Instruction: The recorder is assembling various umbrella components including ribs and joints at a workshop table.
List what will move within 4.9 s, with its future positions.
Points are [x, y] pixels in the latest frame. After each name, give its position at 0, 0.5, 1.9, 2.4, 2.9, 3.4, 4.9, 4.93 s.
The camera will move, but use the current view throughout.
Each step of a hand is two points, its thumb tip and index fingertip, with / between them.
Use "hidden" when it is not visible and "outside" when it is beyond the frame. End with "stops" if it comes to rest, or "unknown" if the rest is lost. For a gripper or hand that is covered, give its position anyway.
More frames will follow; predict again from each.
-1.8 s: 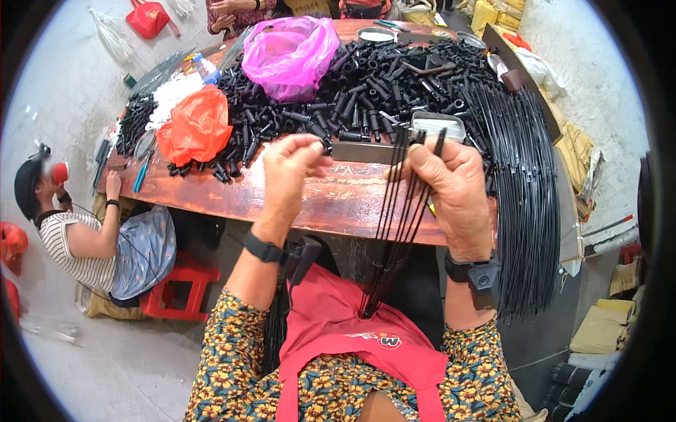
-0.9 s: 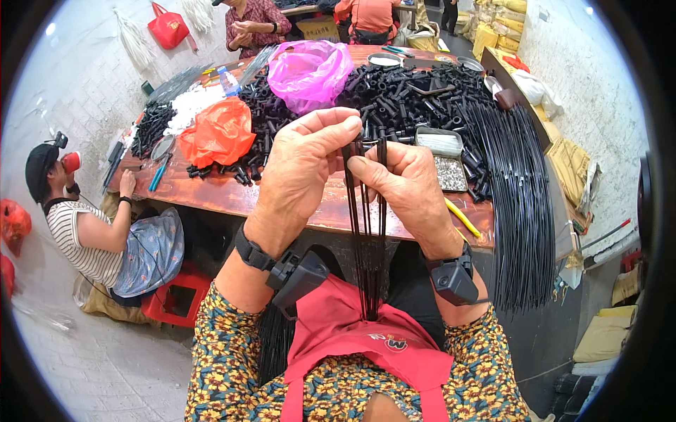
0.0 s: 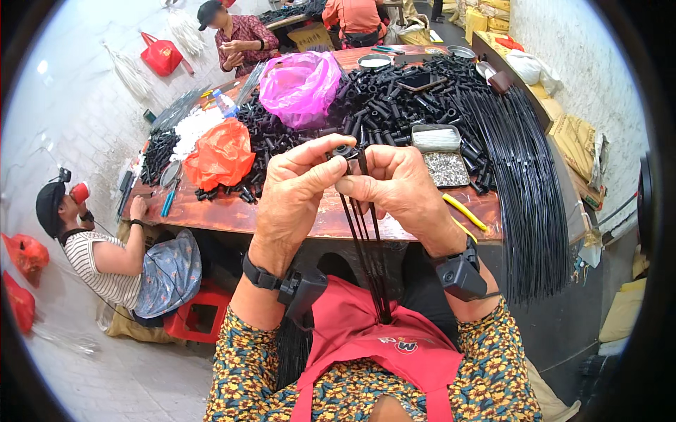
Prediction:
black umbrella rib bundle with hub: [368, 234] [371, 228] [389, 221] [375, 238] [367, 237] [356, 235] [369, 232] [367, 231]
left hand: [339, 162]/[345, 139] [344, 154]/[354, 132] [369, 154]/[382, 141] [362, 162]/[369, 160] [360, 165]/[362, 166] [358, 166]/[370, 148] [359, 174]/[380, 185] [358, 173]/[378, 185]
right hand: [341, 181]/[345, 183] [362, 162]/[358, 179] [374, 163]/[381, 182] [377, 169]/[377, 183] [372, 177]/[368, 190] [362, 208]/[341, 204] [385, 177]/[389, 191] [385, 175]/[387, 194]

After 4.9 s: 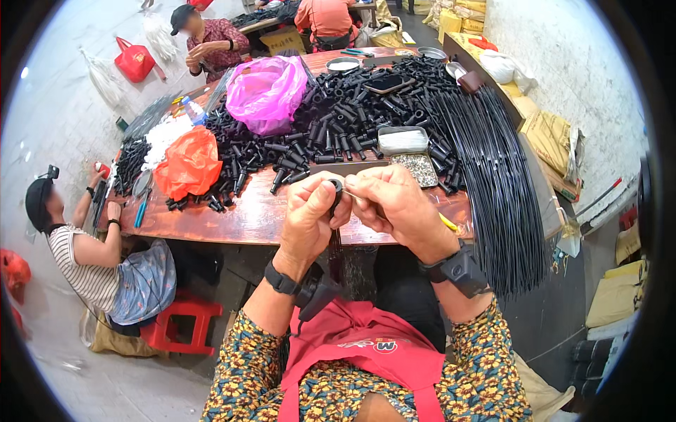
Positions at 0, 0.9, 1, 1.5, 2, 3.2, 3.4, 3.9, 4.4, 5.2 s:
black umbrella rib bundle with hub: [335, 241] [343, 236] [318, 232] [295, 218] [306, 179] [308, 216] [317, 250] [388, 269] [391, 273] [290, 259]
black cable: hidden hidden hidden hidden [446, 305] [455, 362] [483, 333] [511, 362] hidden hidden
left hand: [324, 181]/[346, 193] [338, 203]/[359, 189] [304, 202]/[333, 197] [245, 183]/[270, 194] [268, 150]/[281, 165] [262, 199]/[275, 208] [262, 216]/[274, 219] [389, 214]/[379, 219] [405, 210]/[396, 218] [221, 229]/[228, 231]
right hand: [352, 183]/[355, 202] [389, 229]/[384, 241] [404, 266]/[407, 266] [436, 321]/[437, 324] [459, 305]/[462, 311] [470, 360]/[472, 362] [505, 332]/[505, 336] [610, 341]/[610, 337] unknown

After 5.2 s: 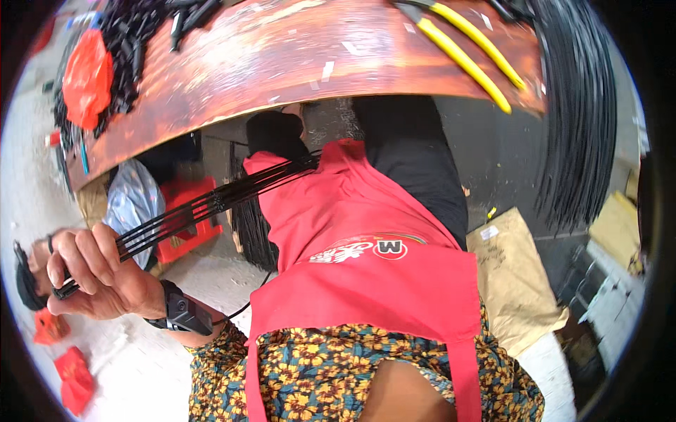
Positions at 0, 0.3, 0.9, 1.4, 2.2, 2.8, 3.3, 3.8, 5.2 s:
black umbrella rib bundle with hub: [195, 211] [157, 221] [143, 352] [175, 343] [179, 353] [179, 367] [203, 342] [196, 365] [178, 348]
yellow-handled cutting pliers: [461, 46] [461, 46] [461, 46] [467, 84] [304, 139] [336, 150] [354, 177] [359, 209] [357, 159]
left hand: [55, 317]/[65, 287] [55, 302]/[62, 283] [81, 354]/[115, 310] [96, 320]/[145, 291] [89, 328]/[147, 276] [147, 395]/[174, 300] [234, 366]/[191, 312] [231, 410]/[208, 331] [69, 338]/[214, 258]
right hand: [452, 227]/[451, 222] [457, 174]/[457, 171] [478, 109]/[500, 94] [408, 235]/[373, 177] [272, 250]/[147, 242] [255, 285]/[184, 278] [308, 343]/[255, 307] [313, 376]/[295, 355] [328, 317]/[333, 280]

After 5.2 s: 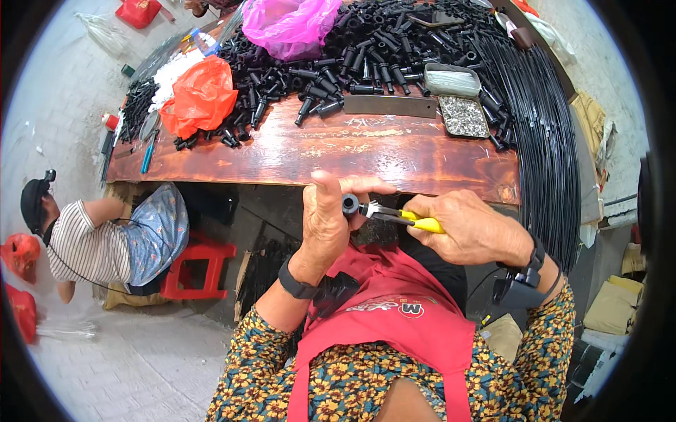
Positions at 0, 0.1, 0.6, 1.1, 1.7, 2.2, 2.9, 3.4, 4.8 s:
black umbrella rib bundle with hub: [361, 224] [361, 225] [353, 228] [352, 231] [392, 217] [418, 226] [406, 272] [364, 241] [353, 244]
yellow-handled cutting pliers: [405, 217] [400, 211] [391, 199] [399, 205] [490, 98] [475, 96] [501, 121] [415, 169] [401, 168]
left hand: [315, 177]/[385, 196] [309, 172]/[380, 189] [302, 172]/[368, 181] [303, 170]/[369, 177] [341, 191]/[367, 184] [405, 192]/[415, 187] [397, 231]/[416, 221] [372, 206]/[362, 194] [304, 191]/[343, 154]
right hand: [417, 238]/[417, 227] [412, 233]/[407, 208] [409, 209]/[411, 173] [403, 219]/[417, 207] [489, 114]/[490, 112] [485, 108]/[487, 110] [487, 136]/[485, 126] [380, 190]/[379, 167] [350, 191]/[356, 173]

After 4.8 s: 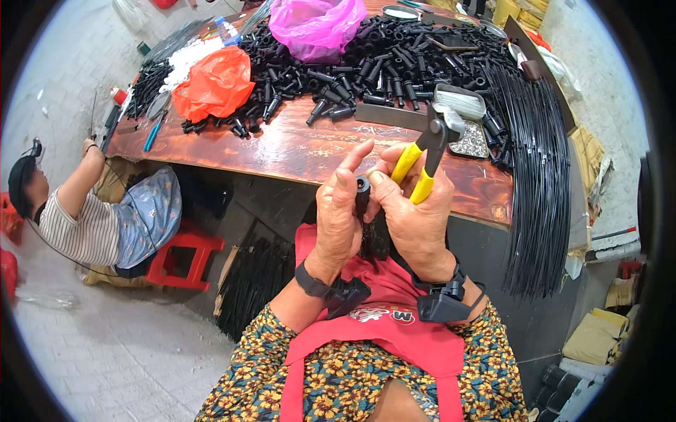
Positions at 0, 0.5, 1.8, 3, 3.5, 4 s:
black umbrella rib bundle with hub: [372, 227] [369, 226] [366, 227] [345, 234] stops
yellow-handled cutting pliers: [425, 158] [427, 160] [419, 160] [390, 199] [389, 196] [379, 199]
left hand: [338, 168]/[368, 145] [347, 169]/[373, 153] [339, 165]/[373, 163] [322, 171]/[366, 182] [311, 168]/[367, 178] [306, 169]/[362, 181]
right hand: [376, 175]/[385, 159] [380, 173]/[387, 156] [376, 179]/[382, 164] [409, 211]/[398, 191] [418, 205]/[402, 174] [402, 208]/[401, 193]

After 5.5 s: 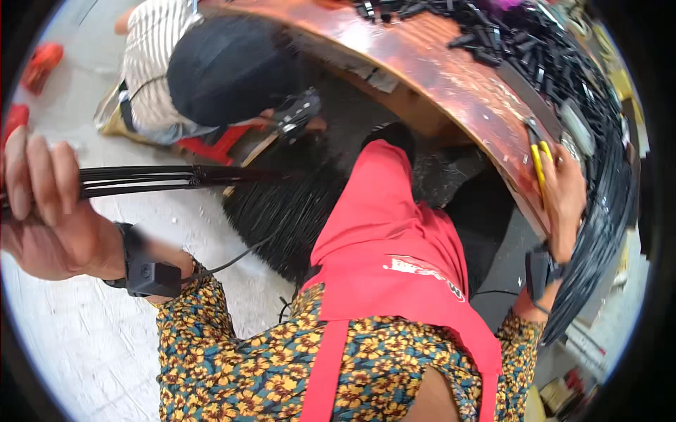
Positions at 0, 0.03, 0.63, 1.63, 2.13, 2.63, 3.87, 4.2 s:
black umbrella rib bundle with hub: [153, 177] [145, 194] hidden hidden hidden hidden hidden hidden
right hand: [541, 156]/[550, 150] [540, 155]/[547, 149] [485, 219]/[488, 221] [480, 238]/[481, 237] [455, 193]/[455, 189] [326, 53]/[312, 18] [291, 36]/[297, 21] [290, 36]/[298, 22]

